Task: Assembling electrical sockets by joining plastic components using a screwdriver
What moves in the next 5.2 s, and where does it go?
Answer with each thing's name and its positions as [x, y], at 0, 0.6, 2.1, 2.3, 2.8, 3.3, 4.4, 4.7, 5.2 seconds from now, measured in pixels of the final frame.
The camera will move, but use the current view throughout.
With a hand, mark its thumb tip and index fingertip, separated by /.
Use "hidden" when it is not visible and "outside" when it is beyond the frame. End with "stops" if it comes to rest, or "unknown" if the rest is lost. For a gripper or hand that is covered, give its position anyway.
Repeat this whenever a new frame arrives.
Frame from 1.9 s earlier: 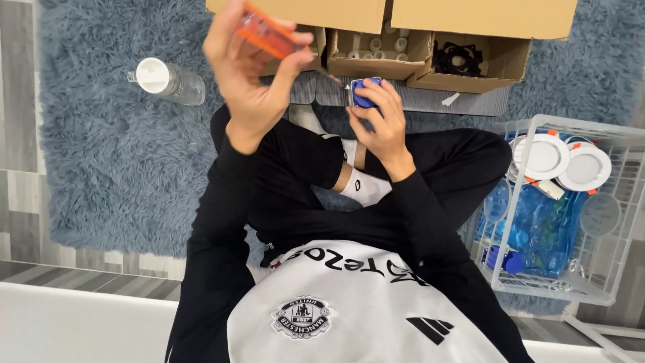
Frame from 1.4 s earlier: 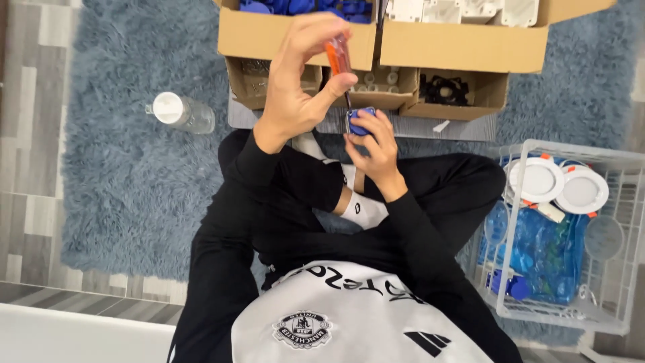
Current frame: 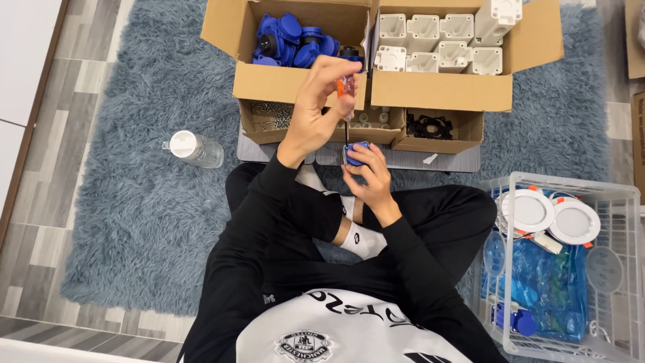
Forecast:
left hand: [355, 97]/[360, 67] [361, 100]/[358, 67] [348, 95]/[356, 62] [354, 102]/[363, 66] [359, 103]/[357, 61] [353, 96]/[357, 57] [350, 97]/[358, 61] [340, 91]/[356, 58] [343, 93]/[359, 63]

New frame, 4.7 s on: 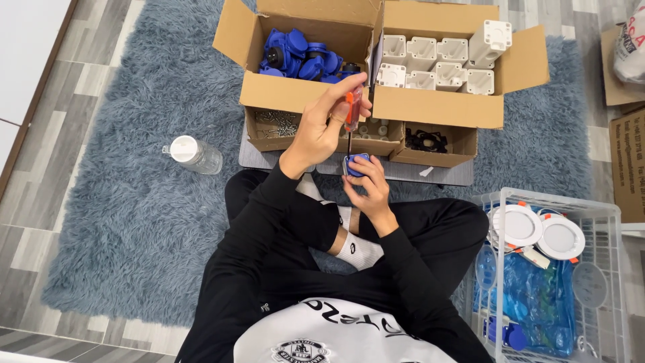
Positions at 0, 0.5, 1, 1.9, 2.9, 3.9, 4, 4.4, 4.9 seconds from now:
orange-handled screwdriver: [352, 116] [354, 116] [353, 113] [349, 112] [352, 115] [300, 134] [311, 170] [347, 222] [349, 235]
assembled blue and white socket: [357, 165] [357, 166] [357, 165] [356, 164] [357, 165] [353, 165] [355, 165] [360, 167] [378, 203]
left hand: [349, 105]/[365, 76] [352, 108]/[368, 81] [362, 114]/[365, 76] [360, 112]/[358, 75] [349, 112]/[361, 79] [320, 152]/[286, 92] [324, 188]/[325, 165] [345, 221]/[356, 223] [343, 241]/[351, 246]
right hand: [344, 174]/[348, 178] [345, 174]/[349, 178] [344, 174]/[349, 178] [344, 174]/[348, 177] [344, 173]/[348, 176] [343, 175]/[347, 177] [343, 176]/[350, 175] [344, 176]/[371, 150] [366, 212]/[388, 185]

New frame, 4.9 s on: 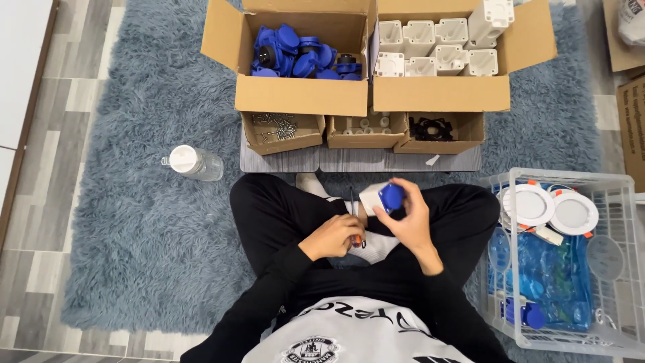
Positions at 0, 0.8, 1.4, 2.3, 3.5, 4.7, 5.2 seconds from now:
orange-handled screwdriver: [356, 232] [355, 195] [355, 195] hidden hidden hidden hidden
assembled blue and white socket: [383, 199] [372, 219] [375, 221] [383, 222] [380, 224] stops
left hand: [350, 238]/[359, 242] [372, 236]/[369, 205] [367, 235]/[368, 208] [375, 241]/[375, 214] [370, 233]/[371, 210] [373, 246]/[368, 208] [370, 235]/[371, 219]
right hand: [372, 209]/[392, 180] [375, 231]/[376, 206] [372, 245]/[378, 205] [391, 217]/[379, 206] [376, 244]/[377, 212] [377, 236]/[378, 213] [375, 247]/[375, 223]

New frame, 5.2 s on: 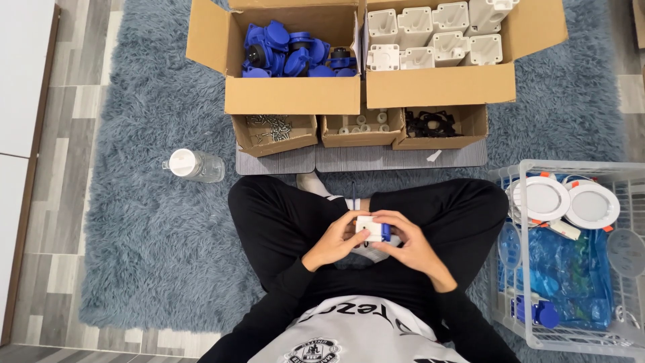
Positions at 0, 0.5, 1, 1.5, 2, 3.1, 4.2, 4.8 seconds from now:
assembled blue and white socket: [372, 229] [593, 260] [568, 306] [570, 313] [574, 324] stops
blue socket front with black core: [301, 41] [301, 41] [301, 41] [301, 41] [295, 42] [305, 31] [359, 174] [359, 170]
left hand: [368, 233]/[370, 216] [361, 231]/[359, 215] [364, 230]/[363, 218] [363, 221]/[369, 209] [311, 65]/[297, 26] [304, 30]/[296, 16] [374, 183]/[356, 165] [382, 179]/[353, 164]
right hand: [372, 246]/[372, 222] [582, 261]/[603, 245] [556, 303]/[570, 295] [557, 269]/[569, 262] [462, 218]/[488, 203] [473, 193]/[483, 181] [419, 127]/[427, 121] [445, 134]/[444, 128]

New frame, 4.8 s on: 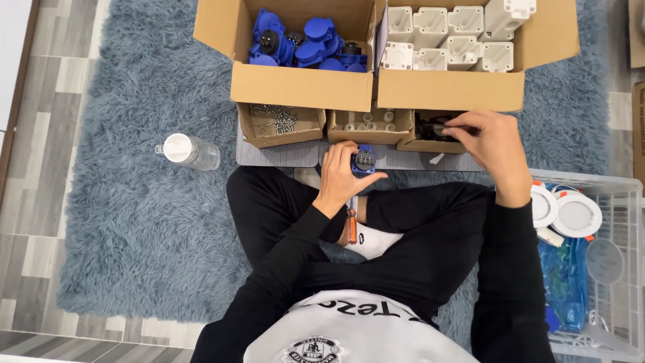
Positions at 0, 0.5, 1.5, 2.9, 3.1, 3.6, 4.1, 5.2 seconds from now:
blue socket front with black core: [363, 161] [366, 158] [366, 158] [368, 164] [368, 163] [368, 163] [366, 165] [367, 175]
black rubber gasket: [435, 129] [449, 133] [374, 178] [368, 161] [368, 160] [368, 161] [366, 164] [369, 175]
left hand: [385, 172]/[357, 155] [385, 180]/[359, 156] [360, 182]/[366, 182] [359, 167]/[361, 167] [359, 167]/[361, 168] [359, 172]/[359, 172] [366, 180]/[355, 151] [367, 186]/[360, 162]
right hand: [451, 132]/[450, 126] [463, 137]/[467, 128] [380, 183]/[382, 181] [376, 167]/[376, 166] [377, 168]/[376, 167] [380, 173]/[378, 172] [378, 176]/[376, 175] [379, 168]/[379, 165]

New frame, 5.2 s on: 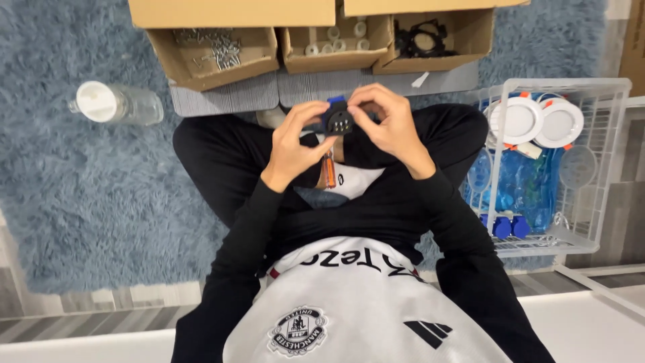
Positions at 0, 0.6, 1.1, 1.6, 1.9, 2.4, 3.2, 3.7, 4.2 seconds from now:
blue socket front with black core: [338, 118] [314, 147] [292, 148] [315, 162] [353, 187] [378, 197] [402, 205] [351, 153] [315, 133]
black rubber gasket: [339, 119] [317, 148] [295, 145] hidden hidden hidden hidden hidden hidden
white socket housing: hidden hidden outside [380, 133] [372, 168] [381, 175] [394, 179] [351, 132] [316, 118]
left hand: [338, 133]/[326, 105] [325, 167]/[305, 134] [301, 158]/[292, 122] [335, 183]/[315, 145] [361, 203]/[356, 168] [379, 215]/[379, 181] [405, 220]/[406, 173] [362, 167]/[350, 121] [330, 142]/[319, 112]
right hand: [350, 110]/[350, 106] outside outside [394, 152]/[386, 106] [379, 182]/[363, 145] [390, 184]/[368, 152] [409, 187]/[400, 162] [410, 146]/[411, 130] [322, 27]/[341, 28]

